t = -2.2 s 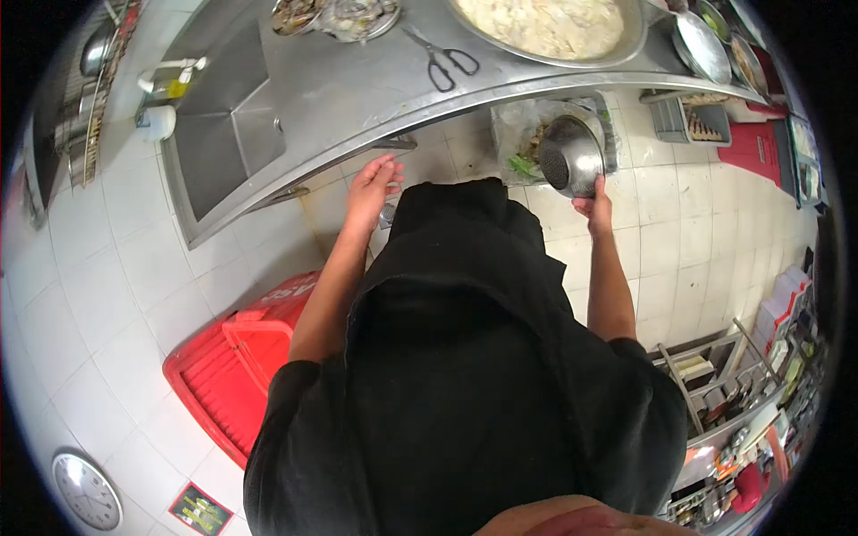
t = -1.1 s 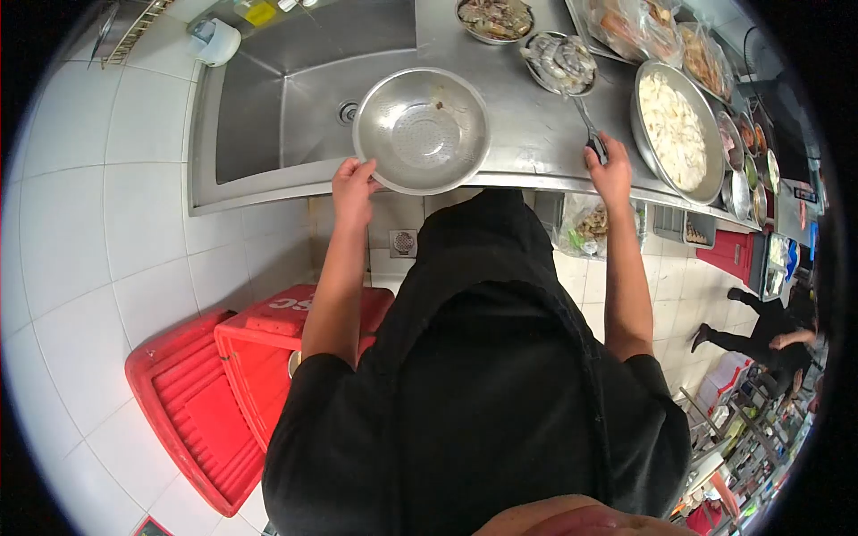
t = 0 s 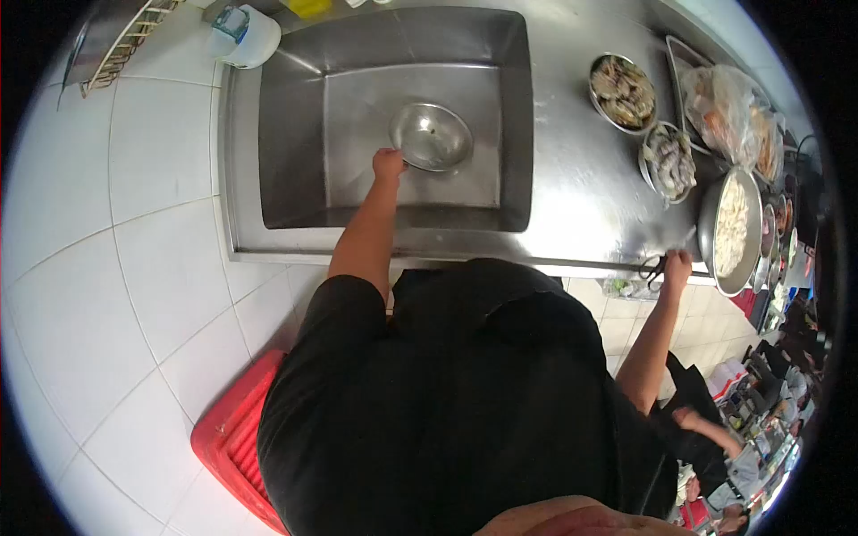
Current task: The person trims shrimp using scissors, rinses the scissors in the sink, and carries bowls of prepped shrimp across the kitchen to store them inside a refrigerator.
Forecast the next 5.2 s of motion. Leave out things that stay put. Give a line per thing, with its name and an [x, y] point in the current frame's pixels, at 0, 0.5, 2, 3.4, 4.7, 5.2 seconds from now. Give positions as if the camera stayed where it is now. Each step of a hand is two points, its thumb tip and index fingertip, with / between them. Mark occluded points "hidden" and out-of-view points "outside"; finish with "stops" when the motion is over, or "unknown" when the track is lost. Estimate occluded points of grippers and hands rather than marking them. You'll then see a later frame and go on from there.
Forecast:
black-handled scissors: [658, 265] [552, 167] [419, 69] [412, 65] [544, 232] [573, 258]
left hand: [400, 152]/[397, 150] [356, 51]/[337, 45] [405, 28]/[409, 22] [393, 44]/[402, 46] [361, 7]/outside [477, 72]/[477, 53]
right hand: [670, 248]/[672, 254] [534, 142]/[533, 135] [421, 37]/[411, 34] [380, 41]/[379, 44] [548, 219]/[548, 201] [580, 253]/[581, 236]

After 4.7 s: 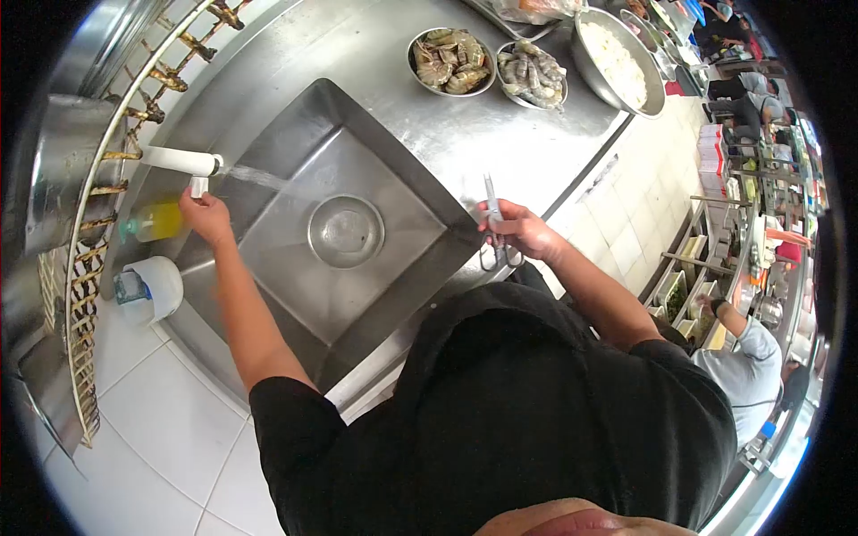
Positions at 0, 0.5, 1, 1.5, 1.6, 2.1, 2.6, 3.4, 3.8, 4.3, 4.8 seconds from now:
black-handled scissors: [496, 225] [538, 220] [572, 202] [576, 170] [576, 168] [574, 176] [576, 176] [572, 169] [556, 151] [539, 112] [522, 157]
left hand: [205, 194]/[192, 188] [338, 168]/[323, 155] [408, 63]/[411, 50] [400, 70]/[403, 65] [414, 68]/[417, 60] [433, 86]/[419, 73] [420, 83]/[410, 66] [456, 86]/[458, 91] [461, 58]/[455, 59] [436, 88]/[429, 68] [422, 78]/[420, 81]
right hand: [493, 226]/[480, 211] [538, 223]/[526, 209] [575, 202]/[567, 195] [585, 176]/[571, 166] [585, 177]/[566, 160] [594, 181]/[565, 169] [597, 208]/[568, 170] [592, 193]/[567, 163] [577, 164]/[553, 153] [566, 131]/[558, 114] [542, 168]/[541, 158]

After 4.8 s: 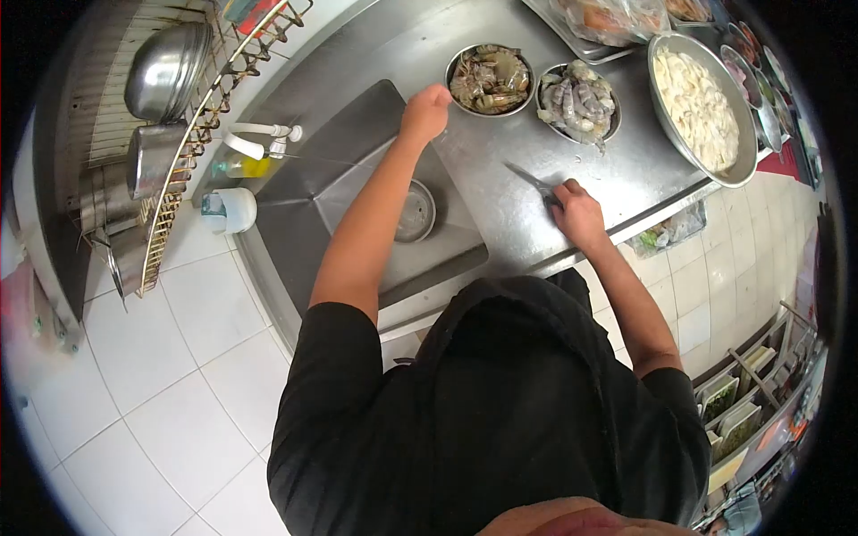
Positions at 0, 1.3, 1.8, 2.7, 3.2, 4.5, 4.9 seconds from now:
black-handled scissors: [543, 189] [540, 190] [540, 190] [540, 190] [540, 190] [523, 138] [513, 121]
left hand: [445, 97]/[447, 99] [466, 90]/[468, 86] [483, 109]/[492, 100] [463, 82]/[464, 88] [483, 58]/[492, 63] [453, 74]/[463, 78] [449, 81]/[460, 84]
right hand: [556, 206]/[559, 195] [504, 58]/[514, 73] [518, 58]/[519, 69] [513, 38]/[526, 41] [474, 49]/[479, 46] [513, 144]/[520, 156] [499, 127]/[513, 141]

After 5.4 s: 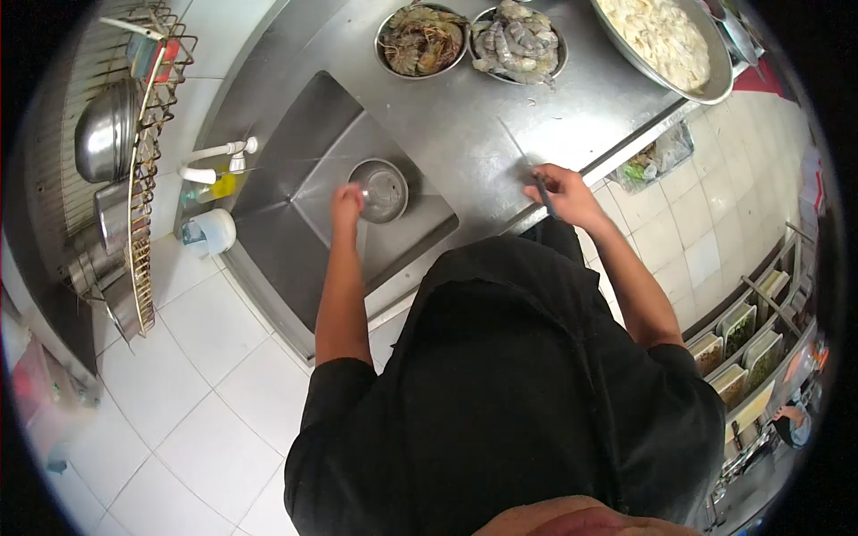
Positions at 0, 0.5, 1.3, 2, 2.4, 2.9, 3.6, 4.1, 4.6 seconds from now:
black-handled scissors: [535, 174] [571, 167] [478, 105] [497, 141] [466, 107] [445, 92] [422, 63] [439, 77] [404, 68]
left hand: [355, 186]/[360, 189] [314, 194]/[318, 192] [409, 77]/[417, 84] [371, 66]/[375, 72] [372, 79]/[379, 82] [401, 82]/[407, 82] [367, 47]/[374, 52] [340, 35]/[345, 40] [347, 36]/[352, 42]
right hand: [528, 190]/[534, 180] [563, 180]/[571, 168] [477, 112]/[484, 124] [498, 149]/[507, 161] [459, 114]/[475, 128] [437, 100]/[459, 109] [412, 75]/[438, 85] [438, 103]/[455, 80] [414, 86]/[429, 67]

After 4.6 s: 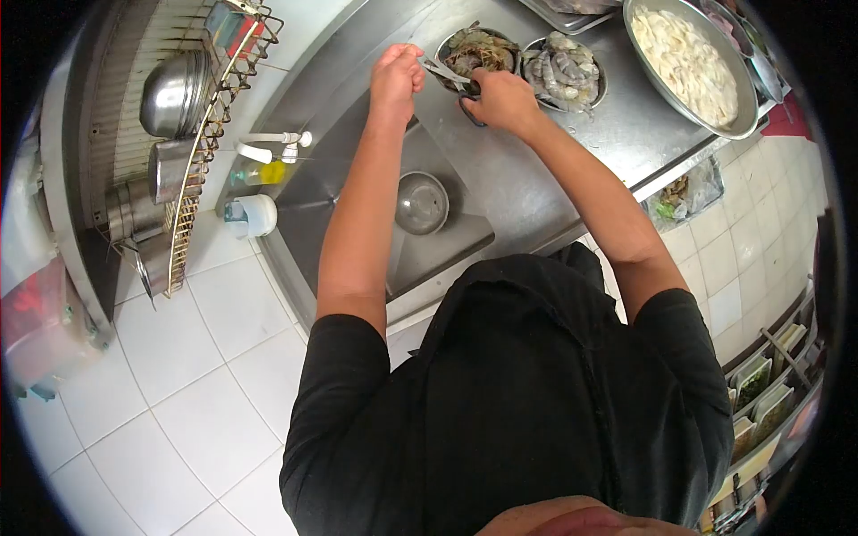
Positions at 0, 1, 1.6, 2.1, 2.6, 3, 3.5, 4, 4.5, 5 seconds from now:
black-handled scissors: [460, 83] [647, 183] [710, 231] [704, 229] [642, 146] [554, 51] [471, 23] outside [640, 117] [698, 192]
whole raw shrimp: hidden hidden hidden hidden [476, 37] [484, 38] [479, 30] [471, 18] [524, 60] [656, 126]
left hand: [413, 47]/[417, 53] [577, 97]/[579, 104] [711, 168]/[704, 170] [600, 96]/[600, 90] [460, 53]/[448, 43] [474, 42]/[473, 39] [464, 32]/[465, 30] [466, 30]/[469, 22] [512, 65]/[515, 51] [644, 121]/[651, 113]
right hand: [468, 100]/[482, 85] [632, 192]/[643, 182] [703, 230]/[701, 228] [701, 220]/[697, 222] [630, 154]/[634, 141] [548, 62]/[554, 49] [478, 41]/[481, 20] [497, 1]/outside [625, 120]/[633, 98] [689, 214]/[702, 196]

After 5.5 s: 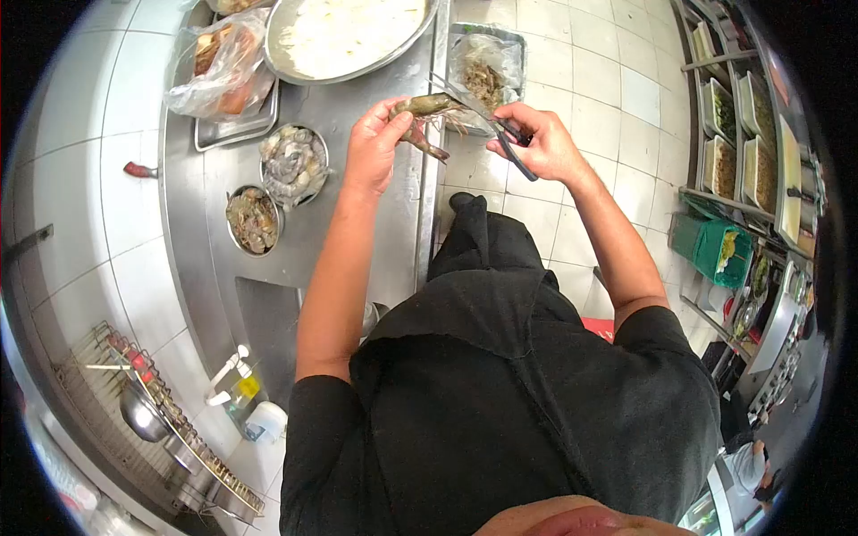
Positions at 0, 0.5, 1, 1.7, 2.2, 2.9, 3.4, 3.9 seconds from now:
black-handled scissors: [492, 123] [530, 115] [498, 112] [496, 106] [497, 108] [473, 118] [470, 135] [480, 154]
whole raw shrimp: [422, 105] [467, 87] [440, 83] [436, 81] [433, 82] [417, 79] [397, 95] [234, 236]
left hand: [406, 113]/[412, 101] [455, 92]/[459, 83] [435, 93]/[433, 78] [430, 93]/[428, 79] [426, 93]/[425, 77] [412, 90]/[409, 76] [387, 110]/[381, 97] [236, 241]/[230, 236]
right hand: [492, 146]/[499, 123] [523, 129]/[531, 121] [502, 122]/[501, 133] [490, 115]/[499, 131] [495, 117]/[503, 132] [491, 115]/[466, 140] [493, 128]/[485, 138] [469, 158]/[478, 164]

